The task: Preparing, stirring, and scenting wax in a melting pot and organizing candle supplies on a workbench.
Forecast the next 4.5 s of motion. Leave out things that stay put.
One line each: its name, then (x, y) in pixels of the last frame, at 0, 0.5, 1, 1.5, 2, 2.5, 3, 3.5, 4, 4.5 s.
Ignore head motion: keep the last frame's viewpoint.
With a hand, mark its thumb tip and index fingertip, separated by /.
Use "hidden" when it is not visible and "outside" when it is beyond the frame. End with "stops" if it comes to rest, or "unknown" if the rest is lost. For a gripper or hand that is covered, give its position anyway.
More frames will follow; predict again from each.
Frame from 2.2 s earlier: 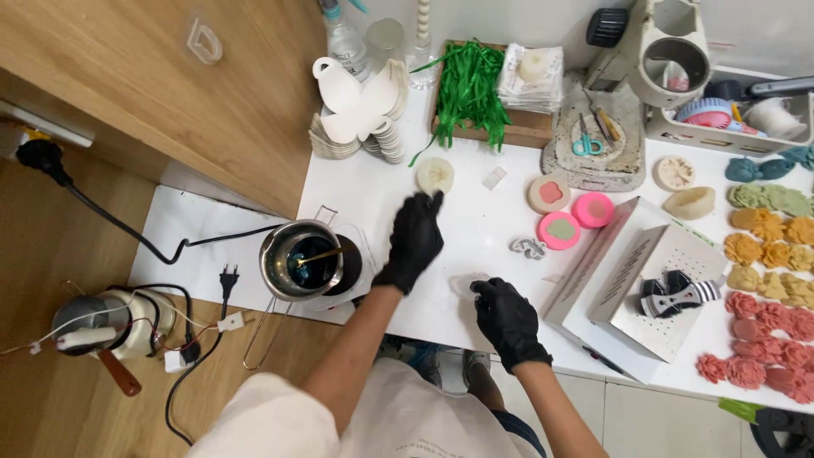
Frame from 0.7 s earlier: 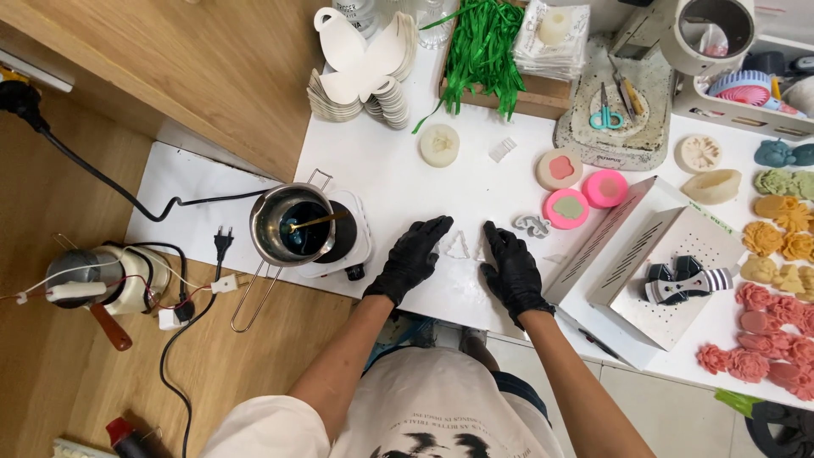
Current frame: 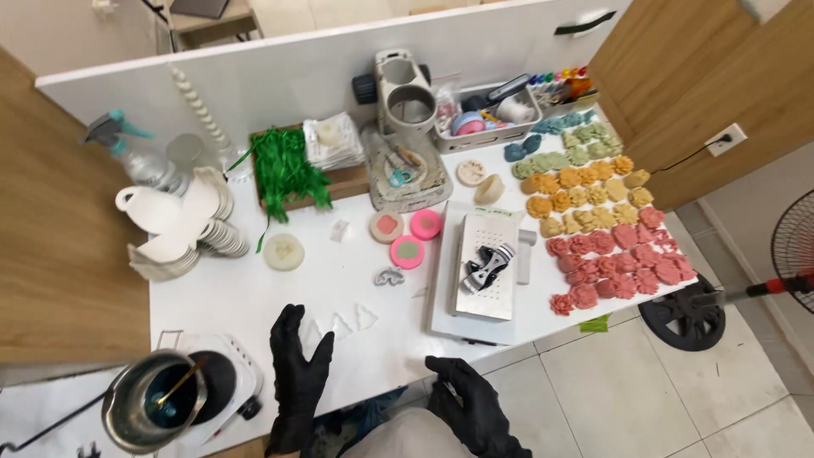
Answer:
left hand: (330, 337)/(298, 309) (388, 264)/(367, 239) (460, 235)/(456, 209) (421, 258)/(409, 258) (437, 279)/(420, 268) (471, 251)/(465, 229) (476, 254)/(469, 234) (570, 104)/(565, 86) (575, 90)/(569, 82) (646, 114)/(643, 95)
right hand: (439, 386)/(432, 360) (588, 214)/(585, 202) (562, 93)/(554, 86) (547, 95)/(545, 94) (538, 109)/(535, 101) (553, 94)/(548, 92) (533, 110)/(534, 107) (547, 90)/(542, 88) (556, 86)/(554, 82) (692, 103)/(681, 105)

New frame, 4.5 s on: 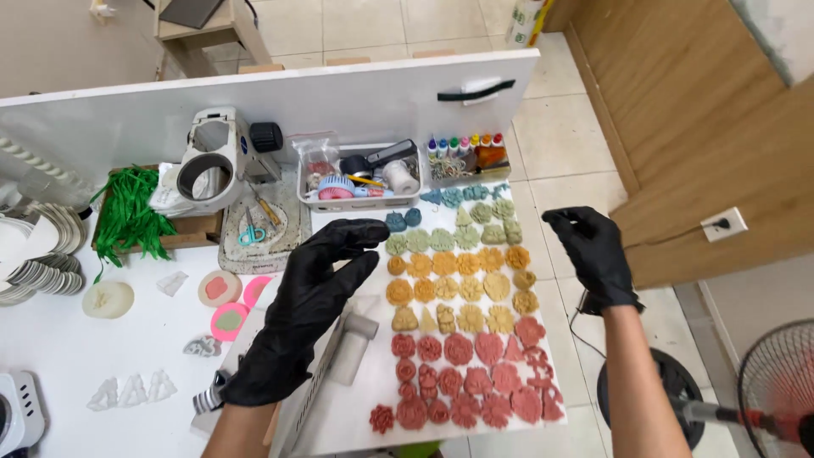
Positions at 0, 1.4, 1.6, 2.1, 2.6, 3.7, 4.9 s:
left hand: (375, 267)/(383, 239) (508, 238)/(503, 241) (469, 188)/(459, 185) (456, 169)/(444, 168) (453, 165)/(444, 169) (445, 171)/(439, 166) (448, 153)/(440, 158)
right hand: (553, 225)/(549, 221) (682, 241)/(656, 240) (630, 200)/(611, 204) (555, 159)/(542, 169) (526, 148)/(516, 156) (454, 156)/(453, 159) (459, 151)/(445, 141)

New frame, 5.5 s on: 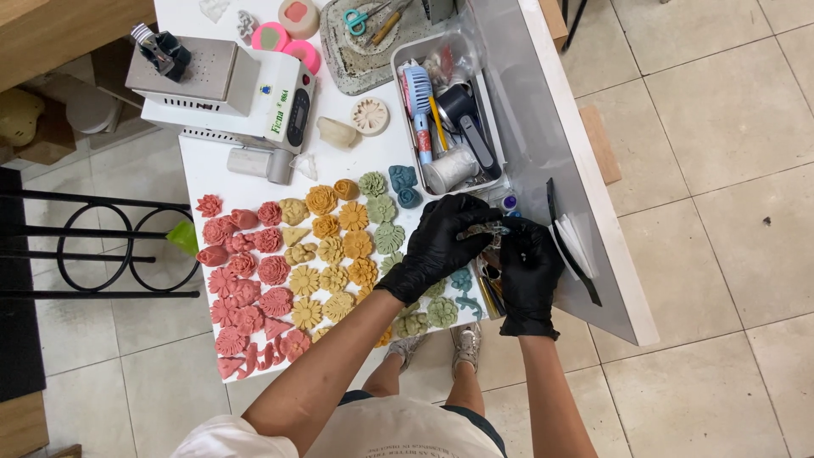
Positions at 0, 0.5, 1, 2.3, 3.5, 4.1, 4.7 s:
small silver metal pin: hidden hidden hidden hidden (381, 269) (433, 250) hidden
left hand: (489, 239)/(494, 209) (487, 241)/(488, 227) (440, 238)/(442, 239) (442, 279)/(452, 288) (374, 282)/(377, 272) (434, 256)/(443, 246) (483, 227)/(485, 225)
right hand: (505, 237)/(508, 223) (500, 239)/(512, 209) (512, 243)/(510, 230) (497, 270)/(483, 256) (486, 241)/(487, 228) (487, 231)/(487, 221) (500, 238)/(496, 213)

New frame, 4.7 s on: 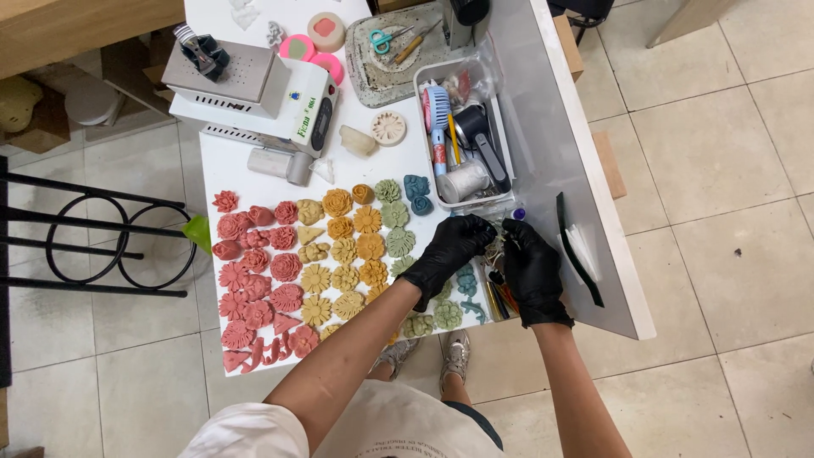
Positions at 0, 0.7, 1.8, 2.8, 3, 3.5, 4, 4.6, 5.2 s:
left hand: (492, 234)/(493, 233) (322, 257)/(329, 247) outside outside outside outside outside outside outside
right hand: (508, 245)/(506, 222) (495, 235)/(498, 223) outside outside outside outside outside outside outside

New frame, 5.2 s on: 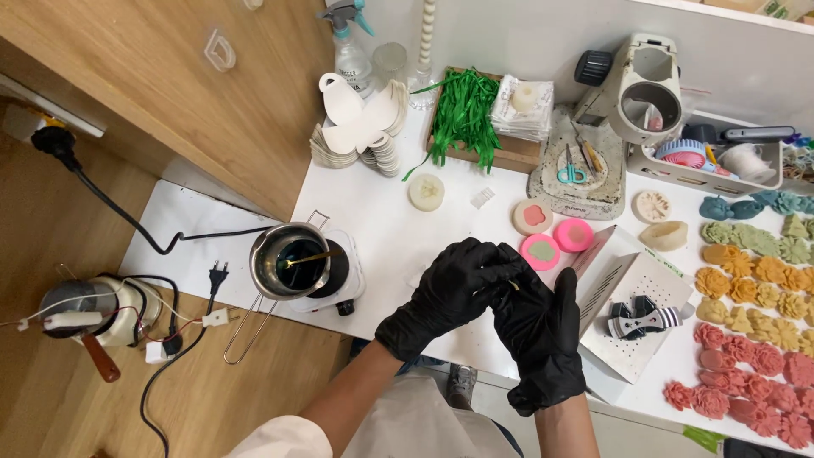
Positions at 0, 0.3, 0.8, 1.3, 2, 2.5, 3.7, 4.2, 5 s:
small gold metal pin: (514, 284) (497, 262) (492, 272) (490, 298) (486, 300) (493, 303) (474, 292) (472, 295) (468, 302)
left hand: (497, 290)/(518, 267) (493, 281)/(494, 269) (486, 287)/(494, 286) (483, 313)/(489, 297) (478, 307)/(477, 297) (480, 317)/(487, 302) (408, 322)/(407, 300) (402, 337)/(402, 316) (445, 310)/(459, 303)
right hand: (574, 267)/(506, 252) (570, 258)/(498, 249) (506, 292)/(491, 275) (508, 304)/(490, 312) (506, 318)/(500, 293) (490, 323)/(491, 300) (481, 296)/(482, 285) (474, 295)/(474, 290) (478, 305)/(479, 293)

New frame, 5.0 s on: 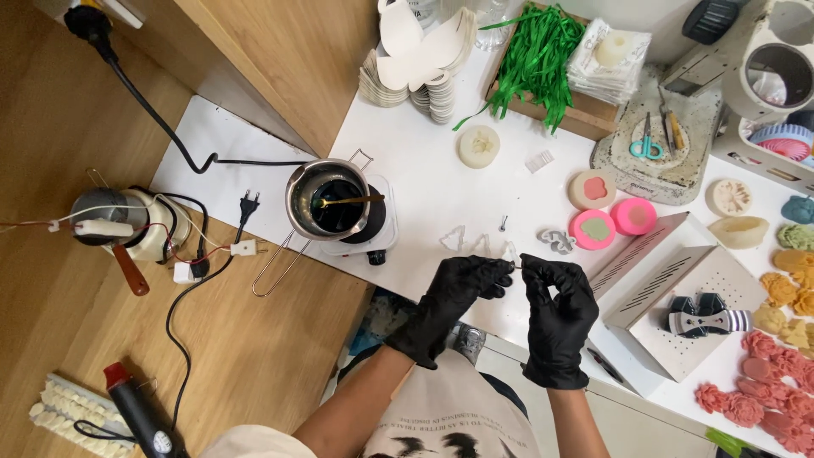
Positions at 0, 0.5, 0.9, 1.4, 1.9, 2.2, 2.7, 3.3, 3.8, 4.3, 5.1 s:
gold long-handled spoon: (350, 200) (350, 200) (350, 200) (350, 200) (350, 201) (346, 199) (349, 199) (361, 195) (503, 240) (529, 282) (516, 277)
small gold metal pin: (516, 267) (539, 273) (535, 270) (505, 266) (373, 273) (303, 276) (281, 260) (280, 247) hidden hidden hidden
left hand: (490, 272)/(504, 267) (519, 267)/(532, 271) (522, 271)/(530, 269) (499, 277)/(502, 249) (338, 285)/(340, 271) (304, 289)/(301, 275) (282, 268)/(279, 258) (285, 257)/(282, 245) (329, 251)/(328, 239) (388, 252)/(391, 241) (389, 257)/(391, 244)
right hand: (528, 272)/(532, 259) (549, 284)/(553, 266) (546, 282)/(547, 268) (521, 274)/(522, 262) (386, 202)/(402, 187) (367, 194)/(379, 206) (374, 200)/(383, 204) (396, 196)/(399, 207) (542, 271)/(534, 274) (548, 309)/(544, 319) (525, 302)/(531, 310)

